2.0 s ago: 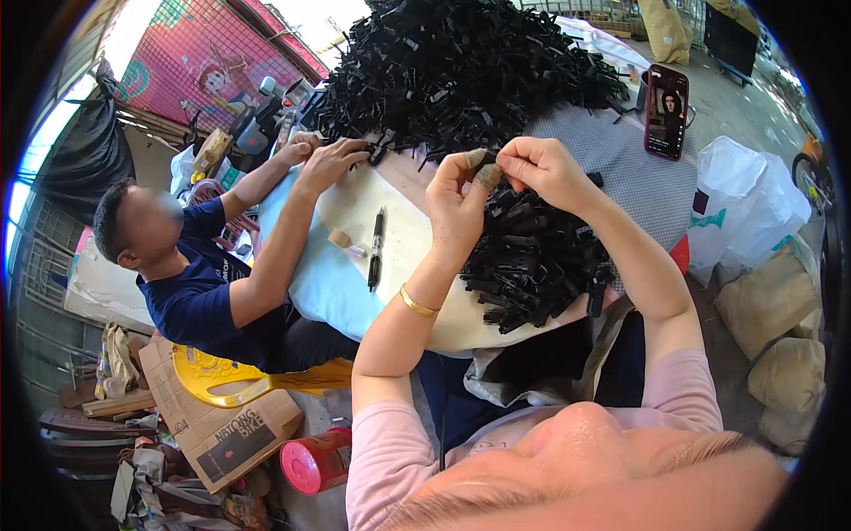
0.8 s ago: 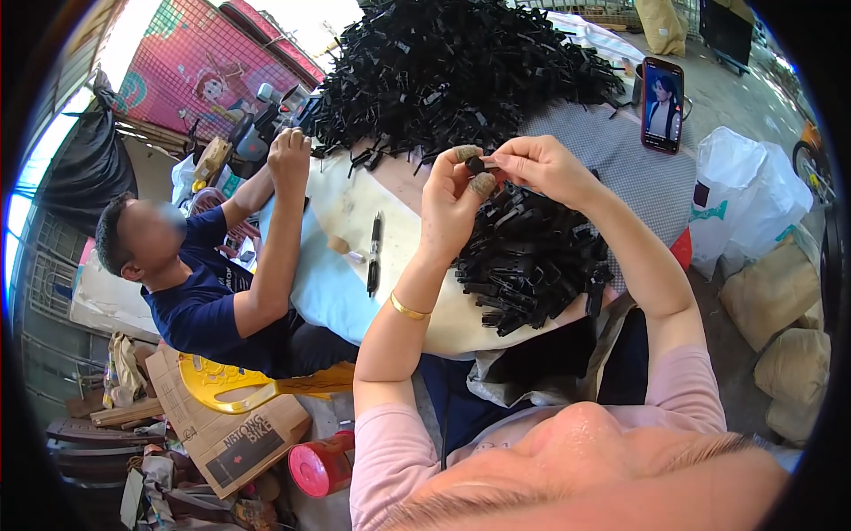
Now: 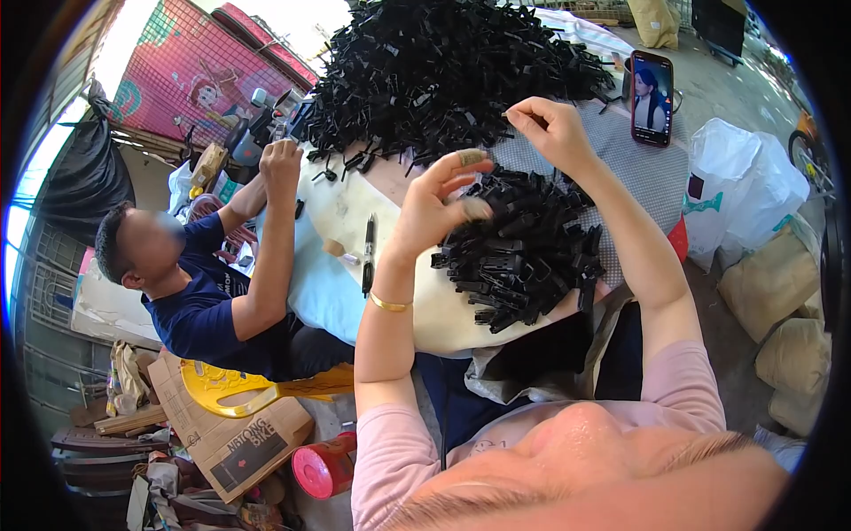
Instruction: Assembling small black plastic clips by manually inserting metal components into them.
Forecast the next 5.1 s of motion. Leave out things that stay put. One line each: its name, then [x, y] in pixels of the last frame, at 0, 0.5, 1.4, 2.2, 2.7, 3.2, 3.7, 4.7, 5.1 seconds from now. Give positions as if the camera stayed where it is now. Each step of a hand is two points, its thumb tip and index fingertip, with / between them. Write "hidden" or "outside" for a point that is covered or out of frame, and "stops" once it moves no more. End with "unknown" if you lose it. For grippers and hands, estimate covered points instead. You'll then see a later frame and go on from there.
small black plastic clip: hidden hidden [457, 185] [469, 165] [462, 161] [462, 163] [500, 172] [476, 161] [472, 166]
thin metal pin tool: [505, 114] [495, 135] hidden [489, 167] [496, 157] [503, 148] [510, 138] hidden hidden
left hand: [479, 186]/[474, 153] [447, 143]/[448, 136] [457, 157]/[456, 154] [493, 187]/[475, 147] [474, 170]/[462, 149] [473, 169]/[458, 153] [487, 192]/[467, 147] [478, 175]/[471, 161] [475, 174]/[465, 167]
right hand: [506, 120]/[506, 121] [501, 136]/[502, 132] [481, 206]/[473, 199] [478, 175]/[483, 165] [480, 159]/[472, 166] [479, 162]/[474, 172] [495, 151]/[497, 146] [488, 161]/[489, 167] [485, 165]/[489, 169]

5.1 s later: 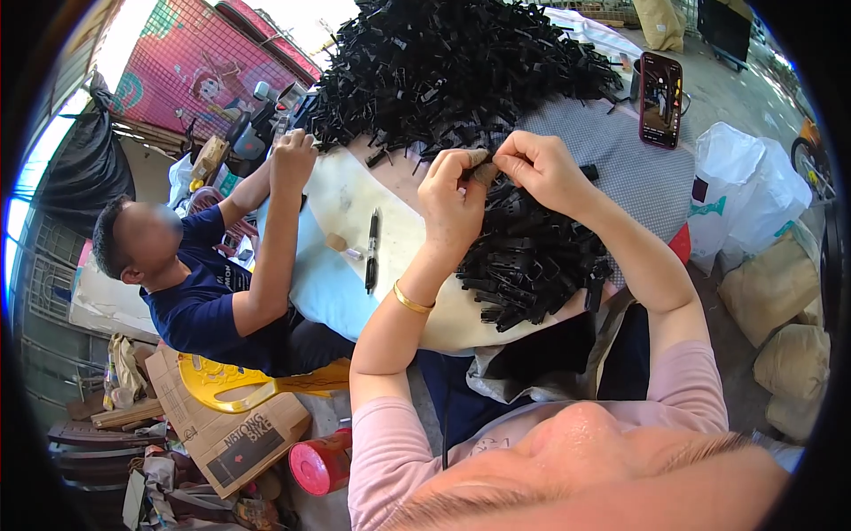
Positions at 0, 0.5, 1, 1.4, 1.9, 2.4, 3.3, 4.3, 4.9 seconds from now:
small black plastic clip: hidden hidden hidden [457, 142] [495, 164] [486, 151] [486, 158] [485, 162] [482, 171]
left hand: [487, 169]/[477, 162] [483, 166]/[474, 148] [480, 178]/[484, 163] [456, 146]/[454, 139] [484, 168]/[489, 151] [485, 167]/[481, 148] [486, 168]/[476, 161] [499, 177]/[489, 146] [491, 168]/[481, 156]
right hand: [497, 160]/[501, 165] [507, 137]/[509, 136] [503, 144]/[507, 143] [502, 134]/[505, 128] [504, 145]/[494, 137] [507, 144]/[500, 144] [496, 162]/[497, 167] [495, 160]/[492, 160] [495, 161]/[488, 168]

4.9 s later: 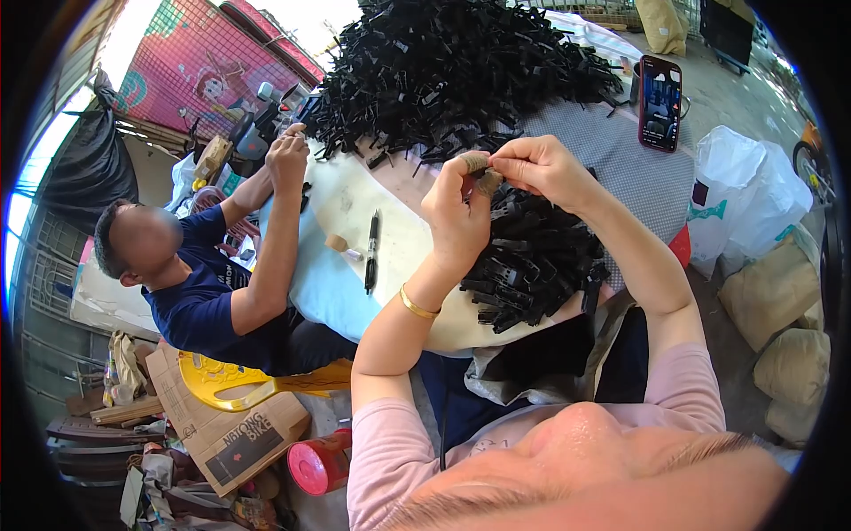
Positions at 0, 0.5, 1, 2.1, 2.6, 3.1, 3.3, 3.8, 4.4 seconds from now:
small black plastic clip: hidden hidden [475, 148] [474, 160] [479, 171] [489, 176] [510, 177] [490, 157] [488, 163]
thin metal pin tool: hidden [508, 129] [510, 137] hidden hidden [516, 151] [513, 150] [505, 146] [508, 145]
left hand: [488, 171]/[478, 159] [477, 154]/[483, 137] [467, 153]/[465, 143] [490, 170]/[470, 149] [489, 171]/[481, 162] [501, 194]/[480, 137] [494, 208]/[497, 171] [486, 169]/[484, 165] [488, 175]/[478, 168]
right hand: [492, 164]/[486, 171] [513, 128]/[513, 125] [504, 145]/[507, 129] [496, 160]/[485, 164] [491, 164]/[487, 170] [500, 162]/[499, 155] [513, 160]/[506, 155] [512, 139]/[506, 150] [498, 164]/[501, 173]

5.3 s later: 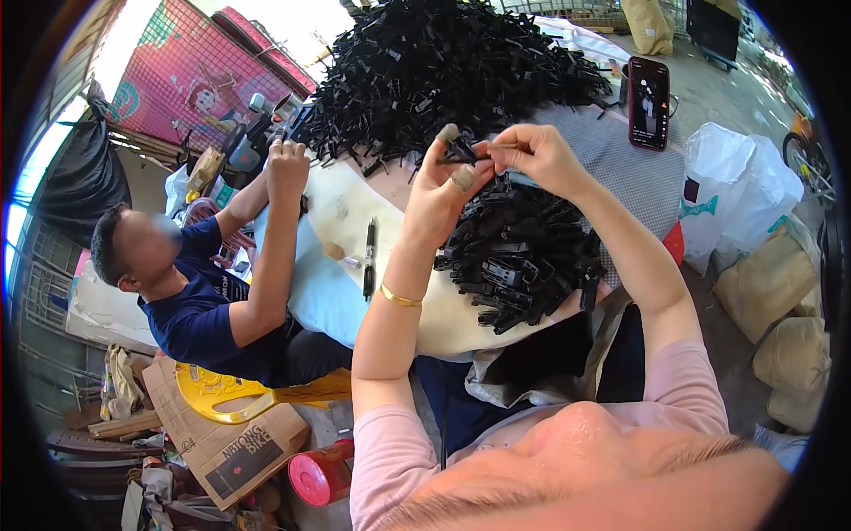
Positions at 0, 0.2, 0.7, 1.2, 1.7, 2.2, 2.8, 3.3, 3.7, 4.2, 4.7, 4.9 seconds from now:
small black plastic clip: [459, 151] [452, 150] [472, 162] [472, 169] [482, 167] [511, 186] [483, 159] [491, 168] hidden hidden hidden hidden
thin metal pin tool: [507, 146] [495, 167] [486, 161] hidden hidden hidden [491, 165] [513, 129] [528, 105] [521, 112] stops
left hand: [466, 165]/[453, 131] [460, 166]/[446, 125] [489, 173]/[477, 146] [484, 175]/[476, 159] [490, 179]/[468, 145] [495, 204]/[502, 180] [487, 173]/[479, 157] [492, 182]/[482, 171] [563, 364]/[571, 351] [542, 478]/[562, 471] [529, 478]/[550, 470] [523, 479]/[534, 473]
right hand: [495, 149]/[491, 148] [487, 173]/[485, 168] [493, 165]/[486, 170] [489, 167]/[482, 172] [488, 174]/[490, 157] [513, 175]/[505, 166] [500, 163]/[498, 166] [508, 149]/[508, 155] [531, 105]/[535, 110] [525, 113]/[529, 118] stops

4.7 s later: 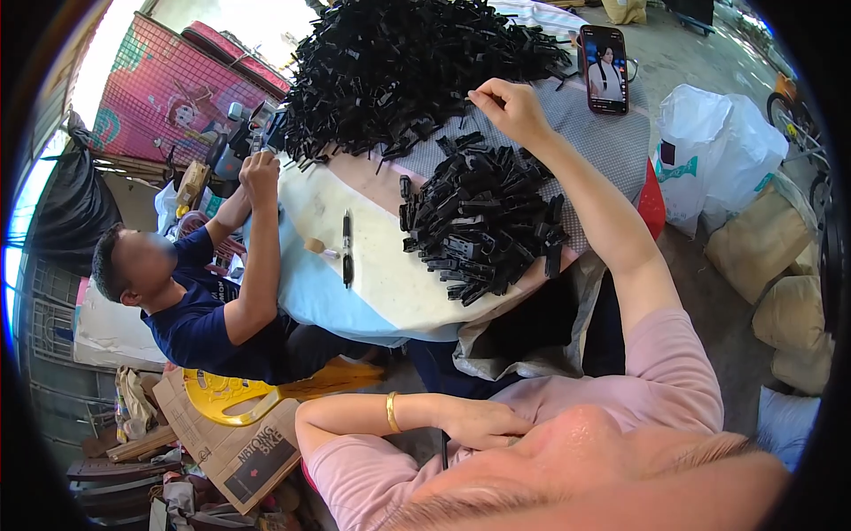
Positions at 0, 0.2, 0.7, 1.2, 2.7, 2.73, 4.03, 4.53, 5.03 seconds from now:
small black plastic clip: hidden hidden hidden hidden hidden hidden [429, 134] [427, 145] [438, 154]
thin metal pin tool: [468, 98] [467, 99] [465, 103] [466, 105] hidden hidden [443, 134] [453, 133] [465, 133]
left hand: [513, 446]/[535, 438] [507, 448]/[520, 442] [532, 440]/[552, 419] [555, 418]/[575, 389] [383, 119]/[390, 114] [387, 117]/[393, 111] [441, 144]/[427, 119] [439, 147]/[427, 136] [447, 161]/[428, 122]
right hand: [470, 95]/[477, 99] [470, 98]/[476, 99] [468, 101]/[474, 102] [467, 104]/[473, 104] [467, 121]/[469, 114] [470, 117]/[471, 110] [447, 129]/[438, 133] [444, 138]/[437, 144] [447, 149]/[447, 138]

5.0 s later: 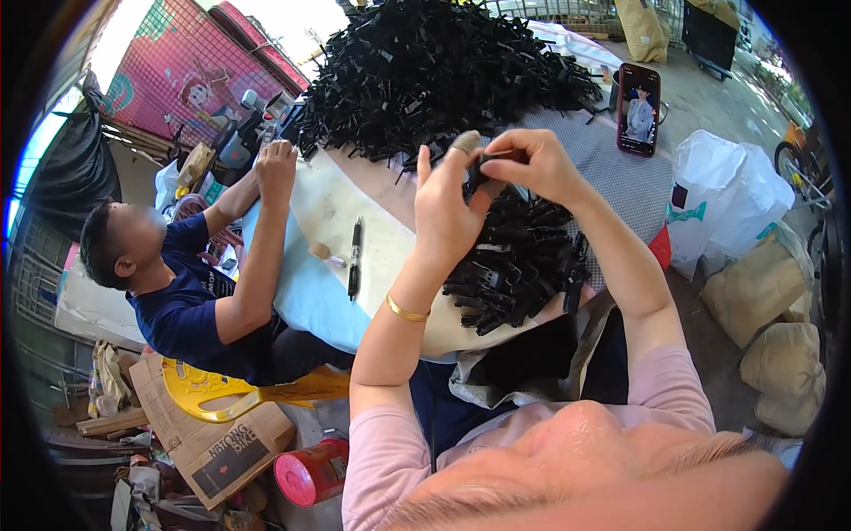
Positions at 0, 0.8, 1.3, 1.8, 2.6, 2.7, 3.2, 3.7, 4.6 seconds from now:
thin metal pin tool: [504, 155] [489, 148] [513, 134] [534, 123] hidden hidden hidden hidden hidden
heap of black plastic clips: [513, 259] [513, 259] [513, 259] [513, 259] [516, 286] [515, 298] [534, 354] [554, 352] hidden
left hand: [483, 182]/[472, 138] [480, 168]/[475, 169] [477, 170]/[469, 162] [436, 151]/[428, 139] [475, 201]/[462, 192] [481, 211]/[467, 202] [528, 290]/[511, 273] [561, 395]/[557, 374] [473, 157]/[485, 167]
right hand: [485, 169]/[485, 157] [495, 154]/[489, 152] [484, 164]/[483, 169] [541, 124]/[539, 120] [543, 249]/[539, 214] [546, 256]/[545, 224] [571, 313]/[571, 276] [578, 372]/[576, 353] [498, 168]/[486, 178]

